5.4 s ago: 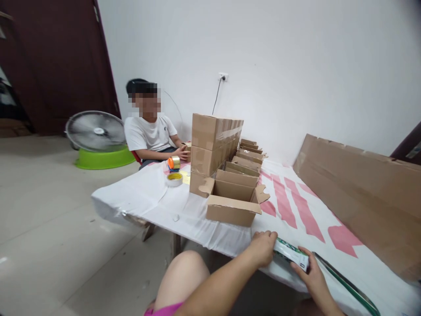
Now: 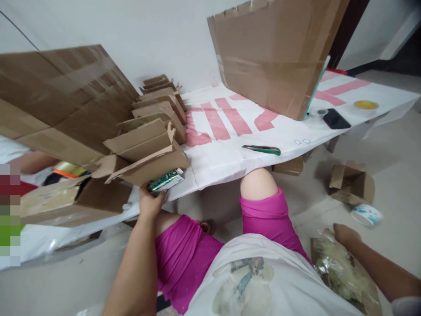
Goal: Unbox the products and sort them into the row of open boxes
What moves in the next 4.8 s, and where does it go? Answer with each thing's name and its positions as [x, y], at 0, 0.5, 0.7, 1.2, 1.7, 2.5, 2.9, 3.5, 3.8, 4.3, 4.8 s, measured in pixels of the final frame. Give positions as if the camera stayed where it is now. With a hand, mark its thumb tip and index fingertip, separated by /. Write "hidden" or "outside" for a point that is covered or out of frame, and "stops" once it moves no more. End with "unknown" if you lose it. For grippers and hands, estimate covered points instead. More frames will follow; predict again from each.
green and white toothpaste carton: [166, 182] [167, 181] [164, 180] [162, 180] [164, 180] [169, 165] [165, 167] [168, 167] [168, 167] [170, 162] [170, 154]
open cardboard box: [146, 160] [146, 160] [146, 160] [146, 160] [146, 160] [150, 146] [151, 147] [155, 146] [155, 145] [153, 142] [154, 135]
left hand: [165, 189]/[151, 182] [163, 189]/[151, 181] [156, 188]/[146, 181] [159, 188]/[143, 180] [161, 186]/[159, 175] [166, 172]/[165, 162] [149, 168]/[128, 165] [158, 158]/[135, 155] [155, 157]/[129, 154] [165, 167]/[171, 156] [167, 158]/[171, 148]

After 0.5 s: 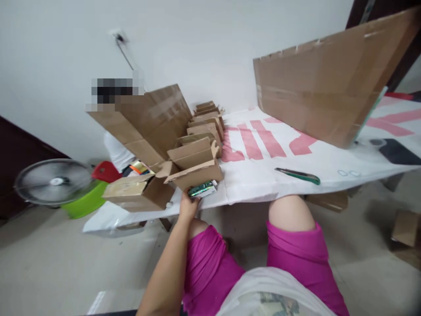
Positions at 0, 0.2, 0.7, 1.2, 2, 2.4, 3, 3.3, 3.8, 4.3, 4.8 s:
green and white toothpaste carton: [203, 190] [201, 189] [199, 189] [201, 188] [206, 176] [203, 177] [205, 177] [205, 177] [207, 173] [208, 166] [204, 161]
open cardboard box: [194, 169] [194, 169] [194, 169] [194, 169] [196, 158] [196, 159] [199, 159] [199, 157] [199, 156] [200, 150] [197, 146]
left hand: [198, 197]/[191, 187] [194, 195]/[187, 187] [196, 195]/[186, 186] [198, 194]/[198, 184] [203, 181]/[204, 172] [191, 176]/[177, 171] [199, 168]/[183, 163] [197, 167]/[179, 162] [203, 177]/[208, 168] [205, 170]/[209, 161] [204, 164]/[206, 155]

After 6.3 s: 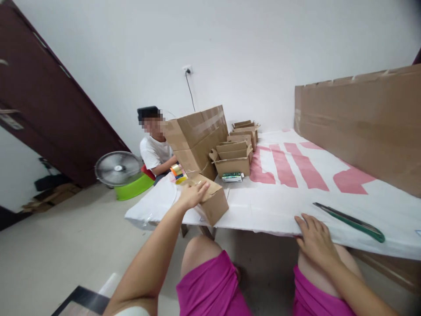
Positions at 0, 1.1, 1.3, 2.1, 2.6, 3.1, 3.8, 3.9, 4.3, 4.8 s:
green utility knife: [350, 221] [350, 221] [350, 221] [342, 218] [344, 175] [267, 185] [279, 187] [283, 187] [322, 183] [292, 186]
right hand: [301, 232]/[296, 218] [292, 236]/[296, 217] [300, 232]/[306, 218] [337, 220]/[337, 211] [343, 180]/[342, 175] [276, 185]/[271, 179] [289, 183]/[282, 183] [293, 182]/[286, 182] [332, 181]/[323, 178] [303, 185]/[297, 180]

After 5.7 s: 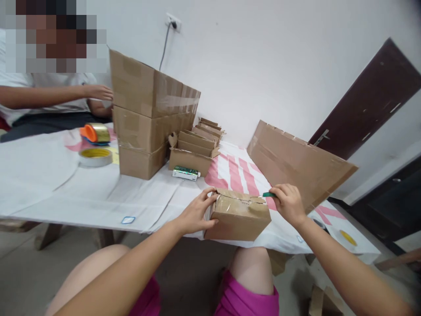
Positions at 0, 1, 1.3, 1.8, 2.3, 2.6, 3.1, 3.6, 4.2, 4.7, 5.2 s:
small taped cardboard box: [237, 216] [236, 215] [237, 215] [238, 215] [238, 216] [235, 215] [240, 222] [242, 231] [245, 231] [246, 227] [247, 223]
green utility knife: [270, 195] [249, 198] [268, 202] [275, 224] [279, 239] stops
left hand: [214, 220]/[221, 199] [214, 220]/[221, 200] [214, 220]/[220, 199] [215, 219]/[222, 199] [211, 211]/[225, 208] [212, 208]/[224, 209] [212, 245]/[216, 191] [215, 251]/[220, 196] [219, 253]/[223, 198] [220, 253]/[224, 198] [218, 243]/[223, 200]
right hand: [273, 193]/[269, 192] [257, 197]/[249, 195] [279, 201]/[269, 200] [274, 224]/[271, 218] [272, 206]/[268, 205] [252, 225]/[252, 211] [247, 241]/[249, 238] [250, 233]/[246, 222] [255, 202]/[252, 196] [248, 213]/[245, 205] [245, 218]/[248, 225]

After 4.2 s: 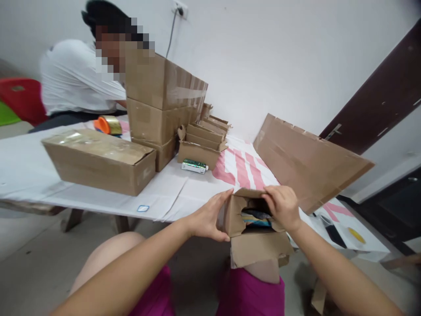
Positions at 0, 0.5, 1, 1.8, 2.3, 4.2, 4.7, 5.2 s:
small taped cardboard box: [255, 224] [256, 220] [256, 216] [198, 168] stops
blue snack packet: [257, 220] [257, 220] [256, 218] [257, 215] [252, 215] [234, 202] [190, 187] [194, 190]
left hand: [229, 243]/[233, 191] [231, 243]/[234, 191] [227, 234]/[233, 192] [177, 176]/[164, 161] [187, 185]/[182, 190] [215, 198]/[212, 194] [170, 189]/[167, 177] [188, 192]/[184, 182]
right hand: [265, 195]/[262, 190] [257, 206]/[255, 199] [254, 211]/[256, 218] [264, 207]/[260, 208] [256, 210]/[259, 203] [237, 211]/[237, 204] [221, 212]/[219, 211] [222, 211]/[220, 211]

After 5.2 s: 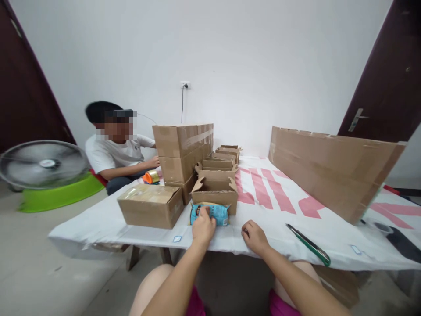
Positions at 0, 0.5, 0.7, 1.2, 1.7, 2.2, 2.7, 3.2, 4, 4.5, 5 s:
small taped cardboard box: [214, 194] [215, 192] [216, 190] [218, 182] stops
green utility knife: [309, 245] [309, 245] [309, 245] [309, 245] [309, 245] [309, 245] [309, 245] [309, 245] [305, 231] [308, 234] [287, 203]
blue snack packet: [210, 214] [212, 210] [213, 208] [215, 197] stops
small taped cardboard box: [151, 205] [151, 205] [151, 205] [151, 205] [151, 205] [159, 207] [219, 216] [239, 217] [268, 233] stops
left hand: [210, 217]/[206, 210] [214, 215]/[211, 207] [215, 212]/[212, 204] [219, 199]/[215, 195] [214, 205]/[213, 195] [146, 198]/[128, 194] [210, 207]/[200, 200] [216, 211]/[214, 216] [243, 241]/[237, 216] [242, 238]/[239, 220] [243, 240]/[246, 228]
right hand: [245, 232]/[242, 233] [245, 233]/[242, 233] [245, 232]/[242, 233] [245, 232]/[243, 233] [245, 231]/[243, 233] [245, 232]/[243, 233] [253, 218]/[249, 220] [267, 216]/[260, 216] [295, 230]/[293, 228] [308, 238]/[305, 234] [293, 213]/[285, 199]

